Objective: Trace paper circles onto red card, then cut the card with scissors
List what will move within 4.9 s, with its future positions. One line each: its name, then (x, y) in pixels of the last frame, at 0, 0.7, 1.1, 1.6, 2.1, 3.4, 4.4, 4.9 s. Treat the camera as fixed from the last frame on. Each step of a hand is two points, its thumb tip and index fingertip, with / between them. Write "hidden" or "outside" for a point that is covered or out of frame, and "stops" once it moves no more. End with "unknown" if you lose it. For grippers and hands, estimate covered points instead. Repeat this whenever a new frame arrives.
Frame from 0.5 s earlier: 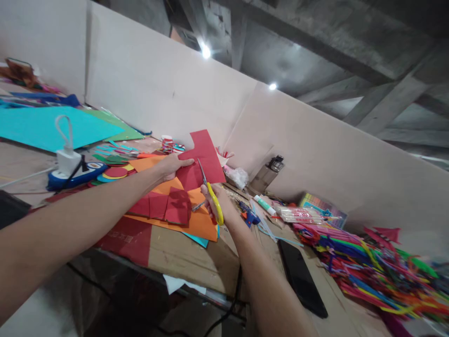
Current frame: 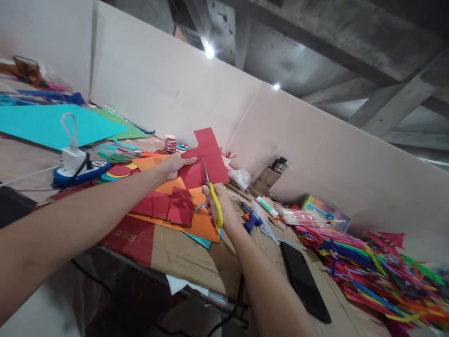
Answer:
yellow-handled scissors: (212, 195) (212, 195) (213, 196) (215, 194) (219, 194) (204, 203) stops
long red card strip: (211, 155) (213, 160) (213, 161) (213, 163) (210, 160) (202, 183) stops
red card piece: (192, 170) (193, 174) (193, 175) (193, 178) (190, 180) (174, 153) (192, 161) (169, 138)
red card piece: (180, 207) (180, 207) (180, 207) (180, 207) (180, 207) (179, 205) (196, 176) (177, 151)
left hand: (200, 160)/(201, 157) (200, 161)/(199, 160) (200, 161)/(199, 161) (200, 166)/(202, 166) (199, 168)/(199, 167) (176, 142)/(178, 141) (196, 161)/(202, 160) (171, 135)/(182, 132)
right hand: (200, 186)/(201, 193) (203, 186)/(205, 196) (203, 185)/(205, 196) (205, 185)/(207, 197) (206, 181)/(207, 196) (181, 213)/(190, 198) (197, 192)/(193, 176) (161, 212)/(164, 201)

